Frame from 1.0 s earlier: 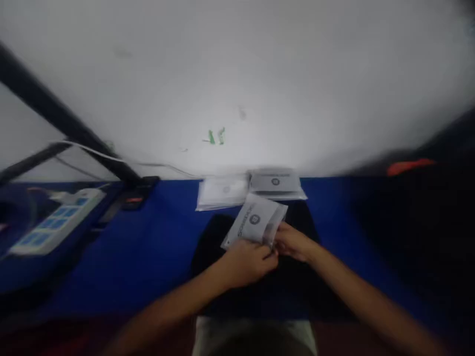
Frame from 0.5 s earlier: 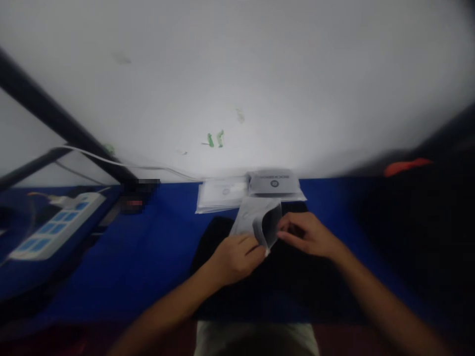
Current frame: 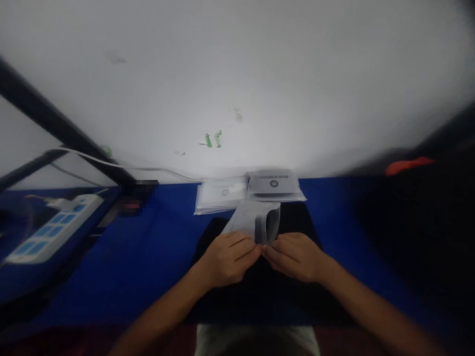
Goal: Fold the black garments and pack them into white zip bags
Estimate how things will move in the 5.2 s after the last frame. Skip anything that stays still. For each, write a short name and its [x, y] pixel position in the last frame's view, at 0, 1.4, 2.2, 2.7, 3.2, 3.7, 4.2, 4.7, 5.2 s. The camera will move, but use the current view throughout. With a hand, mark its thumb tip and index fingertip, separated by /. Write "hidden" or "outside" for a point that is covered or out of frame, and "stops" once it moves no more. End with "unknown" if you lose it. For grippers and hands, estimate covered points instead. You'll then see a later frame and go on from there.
white zip bag: [254, 222] [271, 193] [274, 184] stops
black garment: [263, 281] [263, 281] [263, 281] [259, 264] [264, 271] [267, 252] [272, 235] [274, 238] [275, 260]
left hand: [255, 253]/[261, 255] [257, 269]/[263, 270] [264, 277]/[254, 271] [218, 309]/[217, 305] [208, 285]/[210, 286] [222, 231]/[221, 228] [254, 216]/[252, 211] [247, 210]/[249, 209] [238, 264]/[245, 261]
right hand: [270, 257]/[264, 255] [286, 196]/[273, 184] [260, 200]/[258, 182] [305, 308]/[309, 290] [329, 292]/[321, 287] [316, 231]/[312, 226] [303, 213]/[298, 207] [306, 209]/[302, 206] [324, 273]/[319, 276]

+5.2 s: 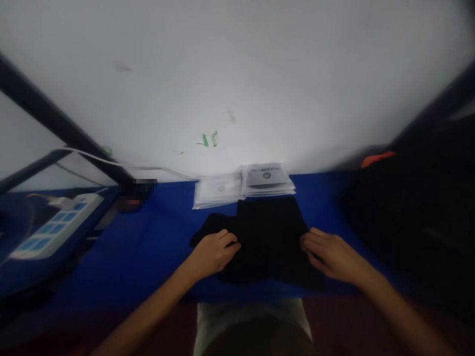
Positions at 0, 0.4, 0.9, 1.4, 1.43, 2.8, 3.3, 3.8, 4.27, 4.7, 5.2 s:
white zip bag: [218, 189] [218, 189] [218, 189] [218, 189] [218, 189] [218, 189] [219, 189] [216, 202] [221, 221] [235, 225] [239, 214]
black garment: [266, 240] [250, 240] [257, 247] [253, 238] [253, 236] [262, 218] [264, 214] [261, 218] [261, 229] [266, 235] [263, 230]
left hand: [234, 249]/[241, 247] [199, 238]/[194, 229] [240, 228]/[241, 221] [236, 240]/[234, 239] [235, 237]/[234, 237] [216, 200]/[217, 196] [210, 197]/[215, 192] [219, 219]/[217, 206] [237, 228]/[235, 230] [256, 237]/[248, 243] [247, 259]/[242, 250]
right hand: [309, 253]/[305, 256] [285, 240]/[292, 247] [239, 216]/[241, 230] [253, 226]/[258, 225] [261, 224]/[267, 224] [268, 217]/[266, 209] [270, 210]/[268, 205] [268, 220]/[262, 203] [260, 225]/[254, 215] [261, 237]/[251, 226] [262, 211]/[262, 212]

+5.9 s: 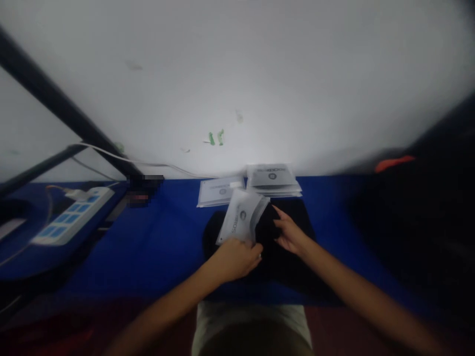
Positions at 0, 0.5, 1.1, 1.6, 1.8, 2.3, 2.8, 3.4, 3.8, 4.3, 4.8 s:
white zip bag: [243, 218] [250, 220] [249, 221] [249, 220] [248, 219] [242, 222] [243, 228] [266, 179] [272, 180] [274, 177] [276, 176]
black garment: [282, 267] [282, 267] [282, 267] [282, 267] [282, 267] [282, 267] [282, 267] [282, 267] [282, 267] [282, 267] [260, 249]
left hand: [258, 259]/[255, 254] [266, 255]/[263, 252] [264, 252]/[265, 248] [254, 246]/[249, 248] [248, 244]/[247, 249] [246, 248]/[244, 254] [246, 257]/[254, 255] [247, 260]/[248, 258] [236, 270]/[241, 258] [228, 289]/[228, 278] [216, 273]/[224, 269]
right hand: [268, 227]/[265, 206] [259, 233]/[265, 199] [260, 235]/[258, 232] [268, 228]/[266, 230] [263, 247]/[255, 239] [261, 239]/[258, 239] [264, 229]/[258, 217] [277, 184]/[271, 178] [257, 191]/[259, 173] [264, 203]/[265, 183] [322, 300]/[317, 301]

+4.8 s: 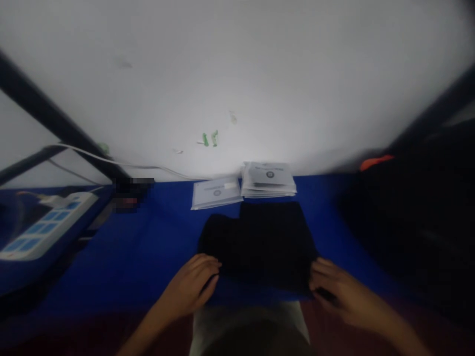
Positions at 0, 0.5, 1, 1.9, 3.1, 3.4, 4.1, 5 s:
white zip bag: [217, 193] [217, 193] [217, 193] [217, 193] [217, 193] [217, 193] [216, 193] [218, 205]
black garment: [260, 247] [261, 240] [265, 233] [264, 246] [291, 241] [287, 241] [255, 227] [256, 224]
left hand: [215, 276]/[222, 271] [219, 233]/[222, 227] [241, 211]/[244, 205] [228, 255]/[236, 245] [257, 236]/[254, 224] [270, 237]/[262, 219] [230, 200]/[233, 192] [218, 216]/[222, 210]
right hand: [318, 294]/[314, 296] [305, 227]/[301, 226] [294, 210]/[289, 202] [310, 256]/[303, 252] [313, 234]/[311, 229] [307, 237]/[305, 230] [255, 227]/[249, 218] [259, 223]/[254, 207]

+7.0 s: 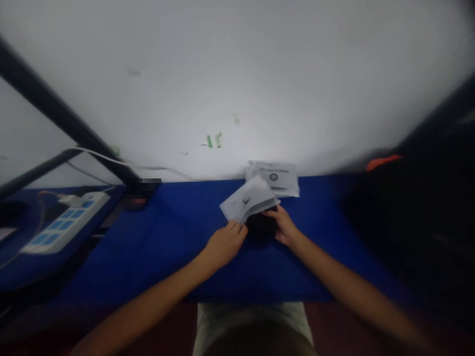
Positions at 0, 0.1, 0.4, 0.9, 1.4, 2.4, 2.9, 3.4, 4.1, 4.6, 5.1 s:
white zip bag: [248, 201] [248, 204] [250, 208] [246, 212] [250, 217] [231, 227] [230, 226] [215, 243] [267, 194] [265, 195] [263, 181]
black garment: [262, 223] [263, 226] [265, 226] [261, 223] [262, 225] [243, 230] [247, 225] hidden hidden hidden hidden
stack of packed white bags: [258, 169] [258, 169] [258, 169] [258, 169] [258, 169] [258, 169] [258, 169] [258, 169] [258, 169] [258, 169] [269, 187]
left hand: [239, 235]/[244, 232] [243, 240]/[247, 237] [248, 245]/[252, 245] [249, 247]/[251, 248] [260, 253]/[262, 254] [241, 254]/[248, 254] [233, 252]/[243, 249] [217, 267]/[230, 264] [241, 223]/[239, 220] [270, 207]/[269, 206] [268, 197]/[264, 185]
right hand: [261, 213]/[264, 203] [262, 213]/[264, 203] [261, 209]/[263, 200] [257, 231]/[252, 206] [251, 218]/[252, 205] [238, 242]/[248, 234] [248, 253]/[242, 246] [249, 234]/[248, 237] [284, 207]/[279, 199] [275, 216]/[274, 198] [276, 193]/[264, 181]

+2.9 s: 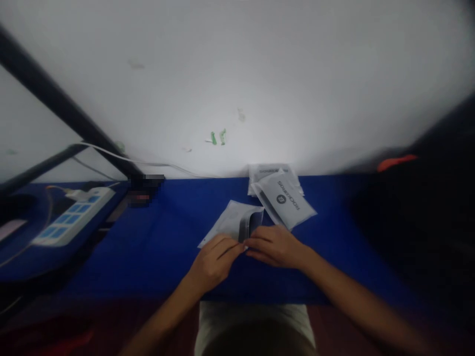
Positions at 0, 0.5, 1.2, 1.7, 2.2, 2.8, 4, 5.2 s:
white zip bag: [233, 225] [219, 242] [272, 193] [269, 194] [268, 179] [268, 177] [269, 172] [274, 172]
stack of packed white bags: [266, 175] [266, 175] [266, 175] [266, 175] [273, 188] [271, 190] [269, 185] [275, 188]
left hand: [236, 252]/[246, 249] [221, 267]/[234, 265] [244, 222]/[243, 220] [274, 207]/[273, 205] [272, 196]/[269, 183] [269, 193]/[267, 192] [271, 191]/[269, 173] [255, 219]/[251, 222]
right hand: [251, 253]/[245, 246] [252, 234]/[252, 236] [290, 207]/[284, 198] [279, 216]/[278, 197] [281, 193]/[269, 179] [275, 185]/[269, 173] [270, 192]/[271, 171] [260, 219]/[267, 225]

